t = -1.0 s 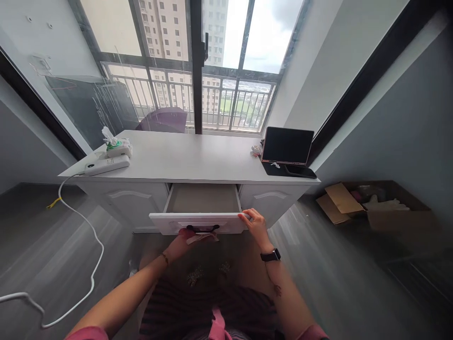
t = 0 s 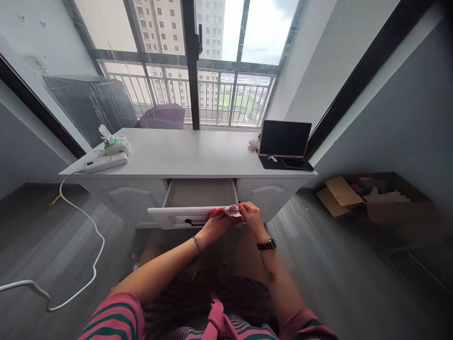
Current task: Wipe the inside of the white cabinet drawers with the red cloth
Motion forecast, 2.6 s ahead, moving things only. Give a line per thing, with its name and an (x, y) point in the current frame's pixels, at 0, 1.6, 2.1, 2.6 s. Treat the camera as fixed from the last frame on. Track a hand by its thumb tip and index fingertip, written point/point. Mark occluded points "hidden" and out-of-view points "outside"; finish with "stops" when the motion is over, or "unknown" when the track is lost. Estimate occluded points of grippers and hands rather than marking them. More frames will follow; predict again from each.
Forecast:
red cloth: (224, 212) hidden (179, 264) (177, 256)
white drawer with black handle: (198, 206) (199, 199) (200, 191) (200, 190)
right hand: (239, 204)/(237, 209) (199, 215)/(197, 217) (199, 192)/(201, 193) (193, 241)/(192, 236)

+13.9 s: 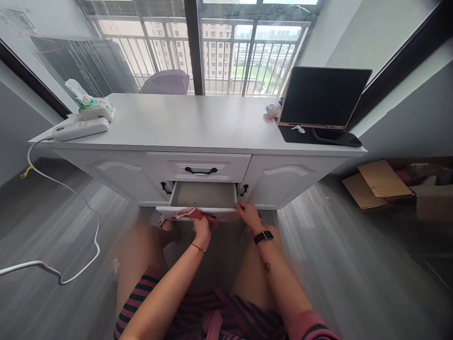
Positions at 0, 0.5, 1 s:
red cloth: hidden (204, 217) (166, 219)
right hand: (235, 203)/(237, 212) (235, 202)/(235, 210) (214, 213)/(214, 214)

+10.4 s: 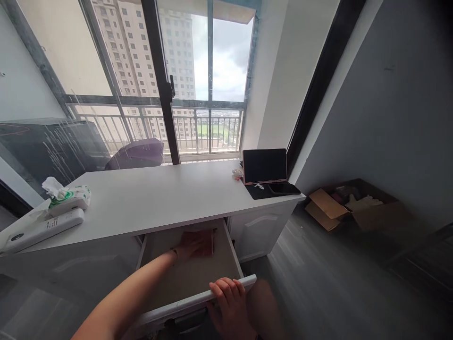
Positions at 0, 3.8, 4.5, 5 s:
red cloth: (199, 243) outside (221, 292) (181, 319)
white drawer with black handle: (188, 285) (186, 297) (183, 303) (183, 298)
left hand: (196, 255)/(207, 244) outside (242, 307)/(242, 286) unknown
right hand: (211, 301)/(210, 286) (226, 289)/(228, 292) (231, 279)/(224, 288) (227, 288)/(227, 290)

